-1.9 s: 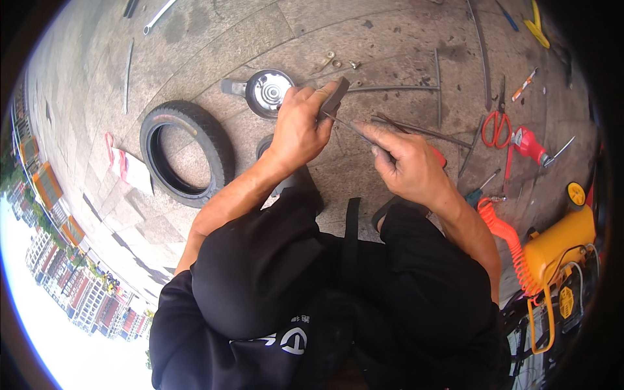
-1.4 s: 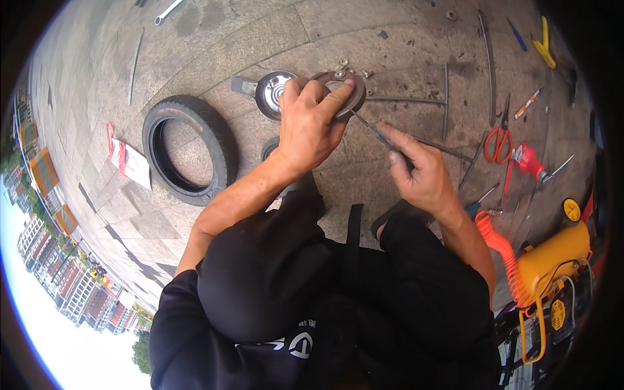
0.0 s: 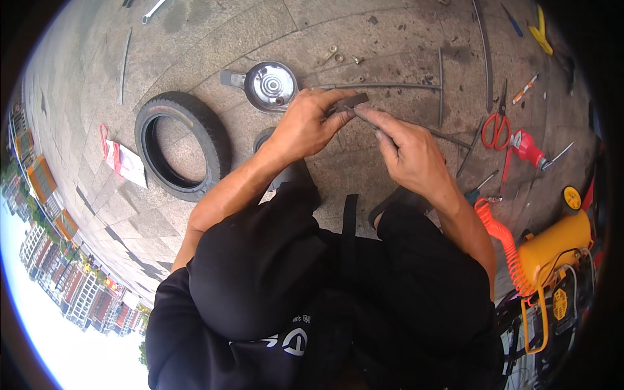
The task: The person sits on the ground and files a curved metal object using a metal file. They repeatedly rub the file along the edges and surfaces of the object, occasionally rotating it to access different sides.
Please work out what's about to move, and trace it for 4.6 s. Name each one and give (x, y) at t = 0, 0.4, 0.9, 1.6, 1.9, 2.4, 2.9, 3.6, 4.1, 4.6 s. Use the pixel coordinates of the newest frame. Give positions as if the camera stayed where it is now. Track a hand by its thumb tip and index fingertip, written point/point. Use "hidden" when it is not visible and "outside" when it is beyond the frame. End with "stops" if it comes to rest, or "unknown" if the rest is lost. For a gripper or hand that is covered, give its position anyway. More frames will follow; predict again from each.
ring-shaped metal brake shoe assembly: (344, 104) (344, 108) (343, 106) (342, 106) (342, 106) (342, 104) (343, 98) (339, 103) (364, 75) (386, 32)
thin metal file: (372, 125) (372, 123) (372, 121) (370, 119) (367, 121) (366, 124) (365, 122) (369, 123) (407, 90) (430, 50)
left hand: (351, 114)/(353, 92) (350, 117)/(353, 96) (351, 117)/(350, 101) (349, 116)/(351, 97) (347, 116)/(349, 97) (345, 115)/(349, 96) (342, 108)/(345, 91) (342, 113)/(343, 97) (368, 84)/(371, 66) (388, 42)/(391, 25)
right hand: (380, 134)/(360, 105) (381, 133)/(361, 105) (383, 135)/(363, 105) (387, 132)/(362, 103) (378, 135)/(358, 105) (374, 138)/(355, 107) (371, 136)/(355, 104) (378, 134)/(359, 107) (408, 99)/(397, 69) (424, 61)/(420, 29)

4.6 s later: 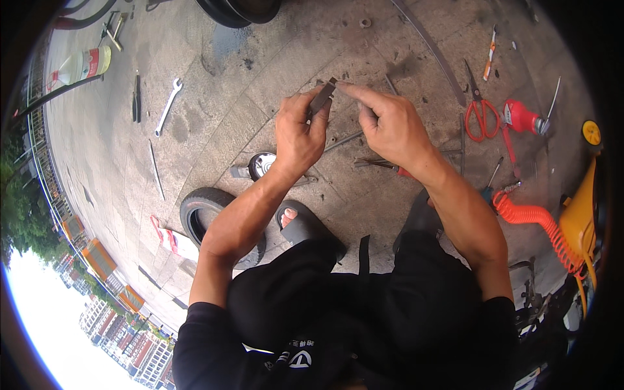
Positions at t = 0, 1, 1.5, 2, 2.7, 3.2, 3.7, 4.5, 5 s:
ring-shaped metal brake shoe assembly: (321, 99) (318, 104) (318, 106) (318, 106) (301, 99) (320, 113) (316, 112) (312, 118) (311, 123)
thin metal file: (356, 99) (346, 110) (337, 118) (348, 105) (385, 109) (351, 120) (346, 121) (338, 137) (355, 121)
left hand: (327, 107)/(323, 91) (321, 114)/(318, 96) (320, 118)/(317, 102) (322, 113)/(319, 100) (298, 107)/(300, 90) (324, 123)/(321, 107) (318, 121)/(314, 107) (317, 125)/(314, 112) (313, 133)/(309, 118)
right hand: (357, 112)/(338, 86) (351, 120)/(332, 94) (348, 132)/(325, 107) (354, 112)/(335, 87) (382, 112)/(367, 90) (355, 129)/(335, 109) (351, 133)/(332, 110) (350, 137)/(330, 115) (356, 132)/(338, 109)

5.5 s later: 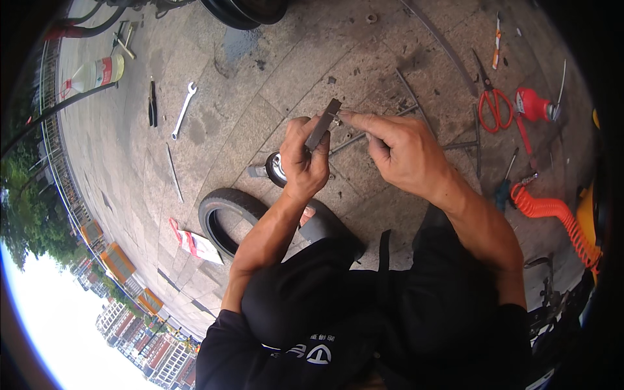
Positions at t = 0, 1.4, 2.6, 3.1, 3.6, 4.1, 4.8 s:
ring-shaped metal brake shoe assembly: (323, 124) (415, 119) (400, 116) (398, 109) (370, 135) (375, 188) (357, 159)
thin metal file: (361, 129) (440, 126) hidden hidden (375, 102) (384, 164) (388, 160)
left hand: (327, 134)/(323, 118) (280, 236)/(277, 230) (326, 333)/(356, 329) (326, 333)/(355, 328) (345, 314)/(354, 313) (338, 223)/(332, 164) (361, 165)/(360, 144)
right hand: (368, 137)/(344, 116) (436, 119)/(436, 107) (397, 100)/(402, 92) (401, 100)/(403, 91) (377, 133)/(375, 116) (396, 195)/(390, 174) (395, 167)/(372, 147)

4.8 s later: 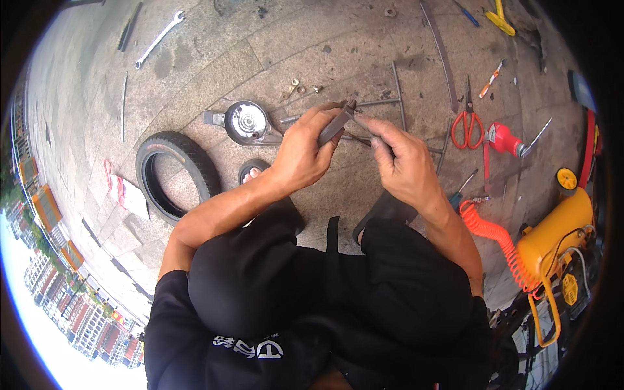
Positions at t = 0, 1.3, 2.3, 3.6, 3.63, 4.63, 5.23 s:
ring-shaped metal brake shoe assembly: (334, 126) (321, 118) (320, 116) (325, 90) stops
thin metal file: (371, 133) (344, 144) (343, 139) (354, 89) (352, 90) (348, 92) (356, 89)
left hand: (338, 133)/(343, 112) (319, 130)/(325, 106) (317, 129)/(322, 109) (321, 101)/(327, 85) stops
right hand: (374, 143)/(360, 115) (350, 154)/(330, 127) (352, 149)/(335, 122) (353, 98)/(344, 82) stops

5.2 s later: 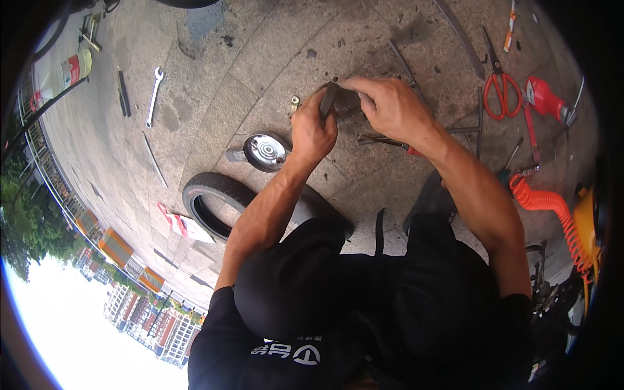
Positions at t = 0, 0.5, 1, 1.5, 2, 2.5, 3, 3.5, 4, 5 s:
thin metal file: (357, 91) (350, 98) (348, 100) (348, 100) (361, 91) (354, 94) (358, 93) (356, 97) (371, 83) (363, 106)
left hand: (328, 110)/(326, 89) (326, 108)/(325, 88) (326, 103)/(326, 91) (326, 103)/(325, 90) (327, 105)/(325, 89) (327, 102)/(327, 85) (331, 102)/(329, 85) (332, 97)/(331, 83) (332, 88)/(340, 79) (332, 111)/(327, 106)
right hand: (358, 103)/(341, 86) (359, 101)/(343, 86) (358, 104)/(341, 88) (359, 105)/(341, 89) (366, 99)/(350, 84) (359, 102)/(343, 86) (361, 106)/(345, 84) (364, 105)/(344, 86) (373, 91)/(357, 70) (366, 118)/(344, 93)

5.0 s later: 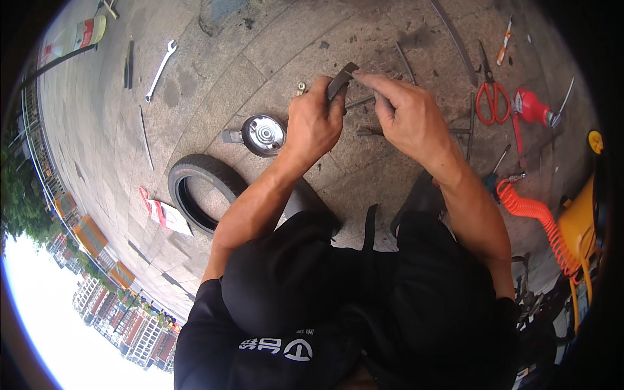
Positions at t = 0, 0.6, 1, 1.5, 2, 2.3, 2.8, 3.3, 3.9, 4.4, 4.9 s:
ring-shaped metal brake shoe assembly: (340, 81) (341, 82) (340, 83) (338, 85) (339, 83) (340, 86) (317, 82) (349, 102) (358, 105) (333, 95) (329, 100)
thin metal file: (371, 88) (372, 92) (367, 99) (357, 112) (365, 99) (379, 91) (408, 92) (381, 106) (364, 89) (378, 84) (369, 99)
left hand: (340, 93)/(335, 89) (340, 96)/(335, 89) (340, 97)/(334, 90) (338, 100)/(332, 92) (338, 97)/(331, 93) (337, 90)/(336, 90) (302, 75)/(318, 74) (328, 85)/(356, 86) (362, 125)/(356, 96) (342, 104)/(337, 91) (338, 111)/(330, 89)
right hand: (373, 100)/(356, 74) (374, 107)/(355, 82) (371, 112)/(353, 85) (367, 117)/(347, 92) (367, 114)/(348, 90) (383, 97)/(366, 73) (404, 101)/(393, 76) (380, 116)/(370, 95) (372, 109)/(368, 87) (383, 93)/(371, 70) (372, 110)/(356, 89)

